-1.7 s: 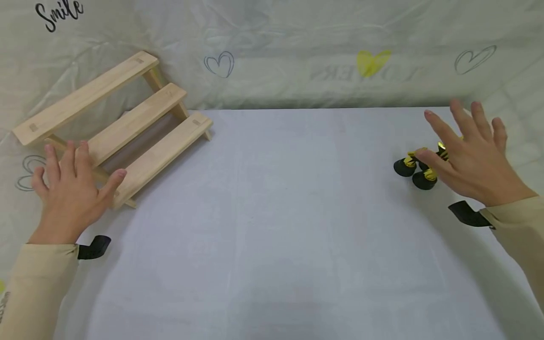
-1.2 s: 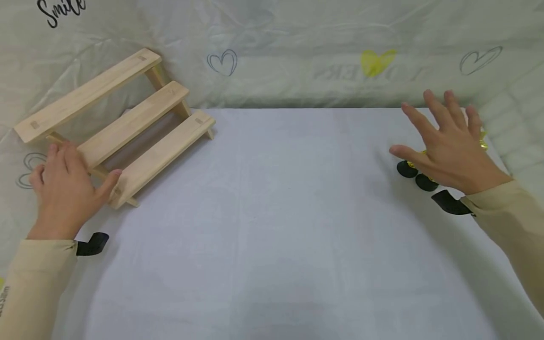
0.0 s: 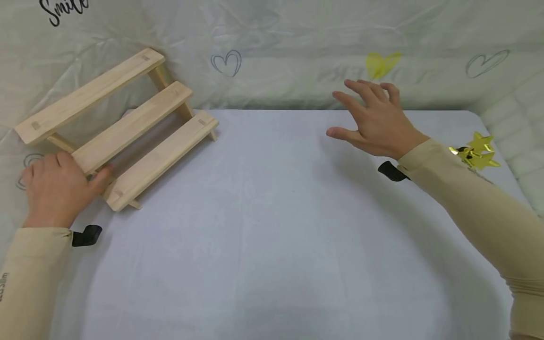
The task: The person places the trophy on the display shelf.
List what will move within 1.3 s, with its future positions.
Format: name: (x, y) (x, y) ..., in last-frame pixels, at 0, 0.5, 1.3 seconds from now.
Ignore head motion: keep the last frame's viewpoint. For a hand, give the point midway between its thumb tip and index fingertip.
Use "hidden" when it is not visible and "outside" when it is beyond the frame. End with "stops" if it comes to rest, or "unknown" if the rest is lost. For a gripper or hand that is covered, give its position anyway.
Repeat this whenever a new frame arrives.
right hand: (341, 112) (316, 105) (268, 97)

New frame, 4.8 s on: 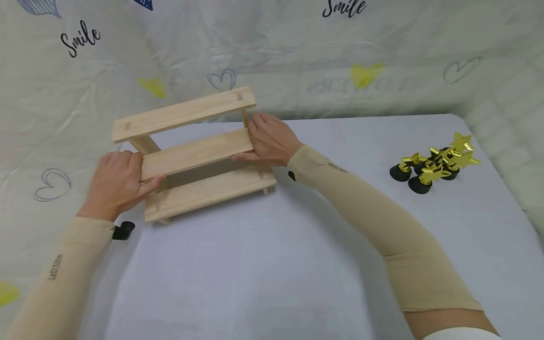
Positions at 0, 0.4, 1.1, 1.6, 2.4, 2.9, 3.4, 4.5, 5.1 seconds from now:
three-tier wooden display shelf: (196, 153) (218, 151) (254, 149) (278, 151) (294, 158) stops
left hand: (153, 175) (174, 169) (209, 161) (232, 161) (247, 166) stops
right hand: (254, 147) (276, 148) (312, 151) (337, 156) (354, 163) (355, 160) (401, 138) (503, 134) (482, 156)

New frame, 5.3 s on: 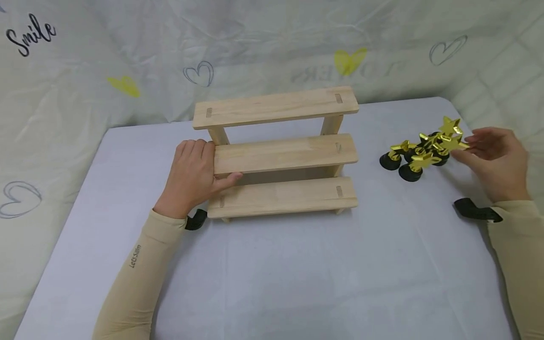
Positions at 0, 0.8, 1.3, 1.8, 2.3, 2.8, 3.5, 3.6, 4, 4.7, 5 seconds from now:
gold star trophy with black base: (446, 150) (446, 150) (446, 150) (446, 150) (448, 149) (448, 149) (453, 147) (453, 147) (458, 145) (482, 133) (478, 130)
right hand: (470, 143) (458, 151) (450, 157) (451, 157) (451, 157) (451, 157) (455, 153) (456, 153) (461, 148) (487, 135) (485, 132)

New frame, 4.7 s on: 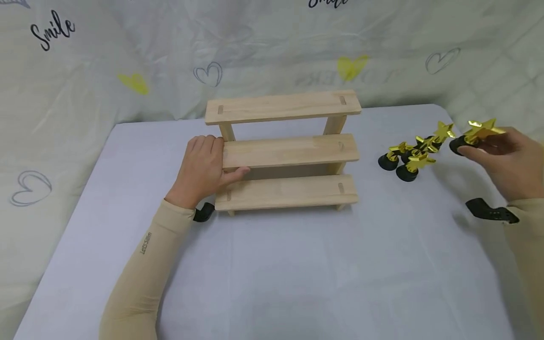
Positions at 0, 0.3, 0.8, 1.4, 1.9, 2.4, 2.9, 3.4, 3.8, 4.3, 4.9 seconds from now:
gold star trophy with black base: (473, 137) (470, 134) (444, 129) (407, 132) (375, 136) (349, 142) (320, 153) (304, 154) (288, 165) (264, 181) (246, 190)
right hand: (478, 139) (476, 136) (451, 133) (412, 139) (382, 142) (355, 150) (327, 159) (310, 160) (294, 171) (270, 188) (251, 196)

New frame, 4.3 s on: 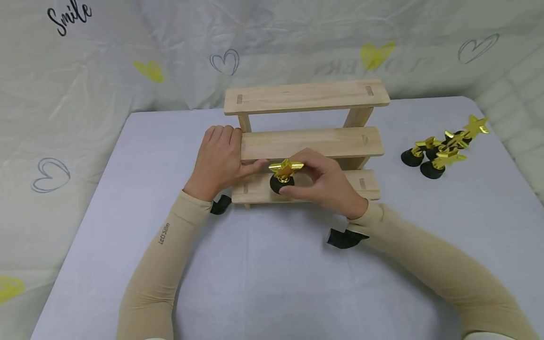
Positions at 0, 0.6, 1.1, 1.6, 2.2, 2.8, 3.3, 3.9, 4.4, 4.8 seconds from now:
gold star trophy with black base: (284, 176) (265, 184) (261, 185) stops
right hand: (290, 184) (270, 191) (266, 192) (262, 189) (264, 190) (302, 187) (357, 166) (427, 133) (478, 111) (508, 104)

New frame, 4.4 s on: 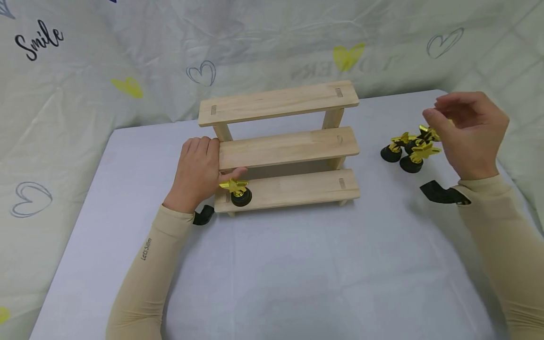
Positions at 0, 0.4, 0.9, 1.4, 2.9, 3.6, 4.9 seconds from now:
gold star trophy with black base: (441, 126) (441, 126) (441, 126) (441, 126) (443, 125) (445, 124) (456, 116)
right hand: (442, 105) (472, 96) (481, 99) (466, 114) (453, 122) (455, 123) (466, 113)

